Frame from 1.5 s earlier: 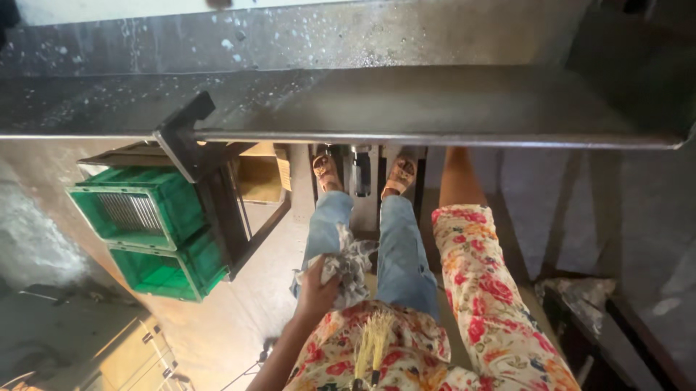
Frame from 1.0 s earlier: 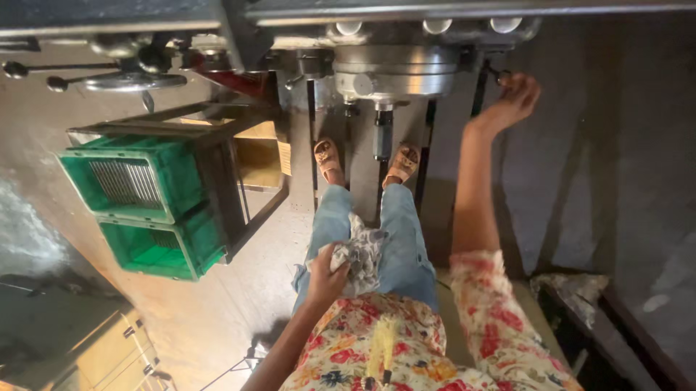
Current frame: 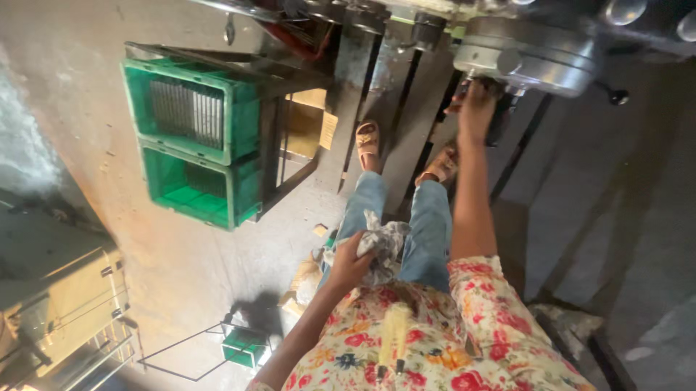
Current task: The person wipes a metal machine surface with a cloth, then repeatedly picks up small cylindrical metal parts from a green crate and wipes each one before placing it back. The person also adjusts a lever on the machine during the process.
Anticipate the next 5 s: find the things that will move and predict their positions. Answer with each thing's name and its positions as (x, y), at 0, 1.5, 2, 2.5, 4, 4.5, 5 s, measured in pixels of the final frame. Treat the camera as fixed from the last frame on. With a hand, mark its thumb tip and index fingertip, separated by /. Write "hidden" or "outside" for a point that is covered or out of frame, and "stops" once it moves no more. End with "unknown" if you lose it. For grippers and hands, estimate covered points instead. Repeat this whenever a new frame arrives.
grey-white cloth rag: (381, 248) outside (306, 14) (310, 17) (319, 19) outside outside
steel dial drum with crank handle: (527, 56) (523, 56) (519, 73) (519, 72) (525, 73) (525, 65) (525, 65)
left hand: (374, 252)/(367, 232) outside outside outside outside (379, 43)/outside (237, 27)/outside
right hand: (478, 64)/(467, 66) (478, 86)/(477, 98) (466, 68)/(474, 84) (449, 76)/(457, 88) (489, 121)/(497, 139) (369, 32)/(393, 14) outside

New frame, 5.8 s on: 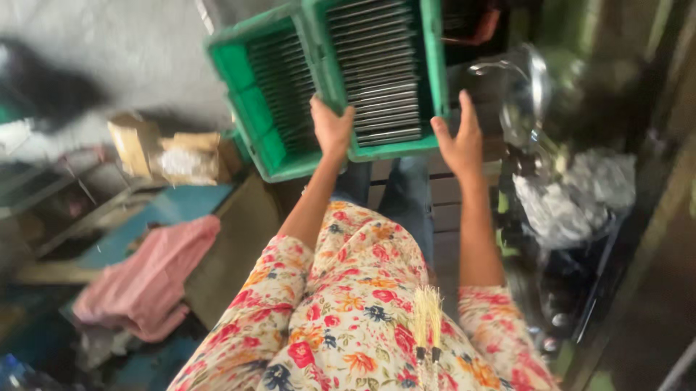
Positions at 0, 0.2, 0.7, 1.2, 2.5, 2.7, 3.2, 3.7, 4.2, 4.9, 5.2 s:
chrome handwheel: (526, 100) (526, 100) (526, 100) (526, 100) (515, 105) (508, 104) (526, 105) (521, 105) (515, 104) (501, 104) (509, 103)
left hand: (356, 99)/(310, 83) (357, 109)/(318, 87) (363, 124)/(332, 98) (320, 115)/(288, 98) (279, 96)/(248, 77) (281, 100)/(246, 84) (280, 93)/(242, 79) (277, 91)/(235, 74) (279, 94)/(242, 79) (285, 91)/(238, 76) (289, 91)/(244, 76)
right hand: (442, 131)/(469, 105) (428, 115)/(447, 87) (441, 109)/(454, 88) (402, 105)/(415, 82) (498, 32)/(471, 63) (488, 46)/(466, 75) (486, 82)/(473, 118) (481, 90)/(475, 117) (485, 100)/(472, 101) (478, 102)/(470, 108) (478, 103)/(470, 121)

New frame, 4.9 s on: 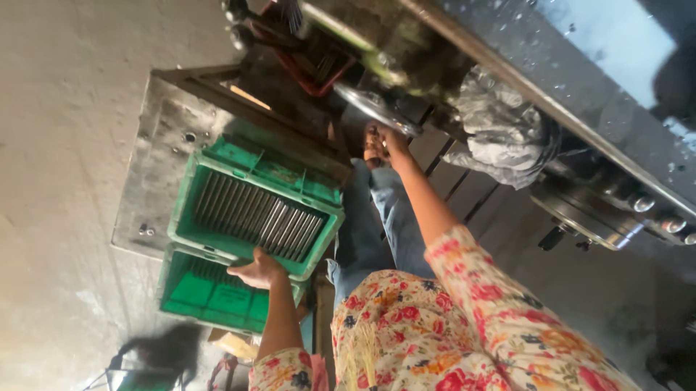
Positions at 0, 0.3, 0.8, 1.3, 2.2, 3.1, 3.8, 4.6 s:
grey-white cloth rag: (502, 130) (502, 130) (502, 130) (502, 130) (502, 130) (482, 162) (486, 142) (495, 147)
steel dial drum with crank handle: (585, 212) (585, 212) (585, 212) (585, 212) (585, 212) (600, 226) (626, 235) (600, 220)
left hand: (256, 247)/(222, 270) (257, 245)/(225, 267) (256, 240)/(228, 258) (249, 235)/(223, 254) (407, 127)/(407, 86) (501, 121)/(491, 110) (480, 113)/(467, 101) (499, 113)/(478, 101)
right hand: (370, 116)/(369, 127) (367, 121)/(376, 137) (340, 98)/(350, 116) (328, 98)/(331, 123) (468, 311)/(466, 315) (530, 205)/(563, 214) (552, 215)/(539, 212) (520, 199)/(507, 197)

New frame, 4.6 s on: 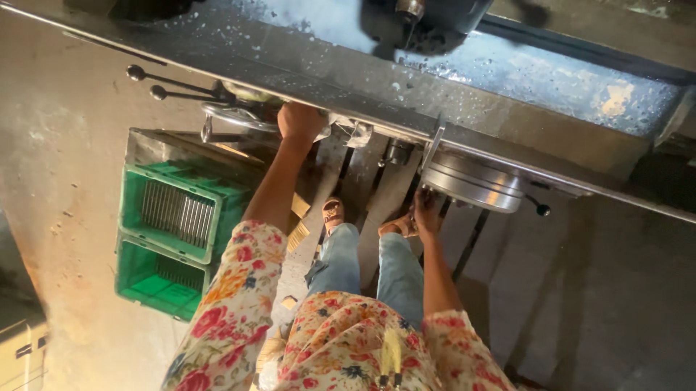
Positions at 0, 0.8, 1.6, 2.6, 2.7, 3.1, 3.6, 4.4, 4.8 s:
left hand: (331, 101)/(314, 97) (331, 98)/(319, 92) (335, 95)/(317, 95) (334, 93)/(317, 96) (339, 93)/(314, 94) (338, 101)/(313, 95) (335, 98)/(313, 99) (337, 94)/(315, 97) (339, 105)/(316, 83)
right hand: (427, 187)/(428, 191) (456, 189)/(474, 191) (440, 195)/(444, 199) (432, 175)/(433, 181) (426, 174)/(425, 180) (416, 179)/(417, 188) (469, 208)/(479, 216) (481, 209)/(502, 222) (426, 219)/(439, 222)

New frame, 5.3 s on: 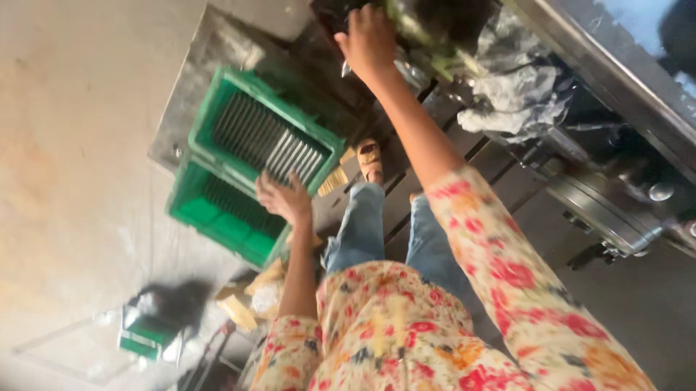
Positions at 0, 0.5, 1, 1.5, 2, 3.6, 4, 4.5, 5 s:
chrome handwheel: (394, 65) (392, 51) (396, 54) (397, 55) (398, 50) (384, 38) (384, 38) (389, 57) (390, 60)
left hand: (295, 165)/(262, 164) (267, 180)/(237, 172) (270, 180)/(242, 171) (272, 180)/(243, 171) (272, 179)/(242, 169) (268, 172)/(234, 163) (269, 176)/(236, 168) (351, 134)/(316, 113) (356, 149)/(351, 141)
right hand: (339, 40)/(357, 15) (366, 40)/(380, 24) (352, 36)/(382, 41) (384, 43)/(409, 31) (363, 31)/(399, 10) outside (437, 132)/(427, 147) (357, 21)/(358, 40) (369, 45)/(361, 59)

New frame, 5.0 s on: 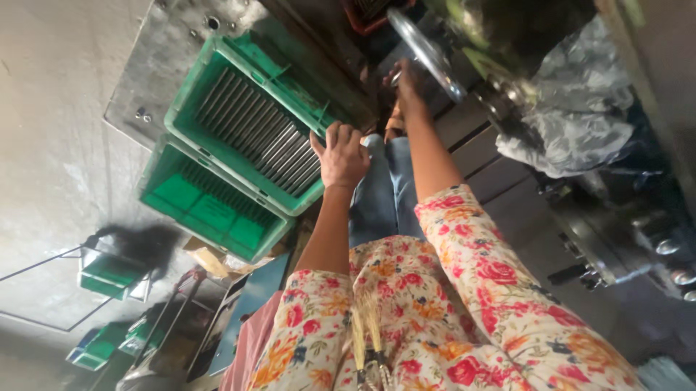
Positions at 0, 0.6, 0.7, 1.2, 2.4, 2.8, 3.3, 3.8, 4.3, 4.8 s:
right hand: (401, 26)/(388, 42) (390, 19)/(367, 31) (410, 37)/(390, 42) (406, 34)/(388, 41) (427, 42)/(412, 51) (386, 0)/(372, 11) (377, 12)/(361, 20) (377, 8)/(363, 20) (390, 17)/(368, 35) (382, 37)/(372, 46)

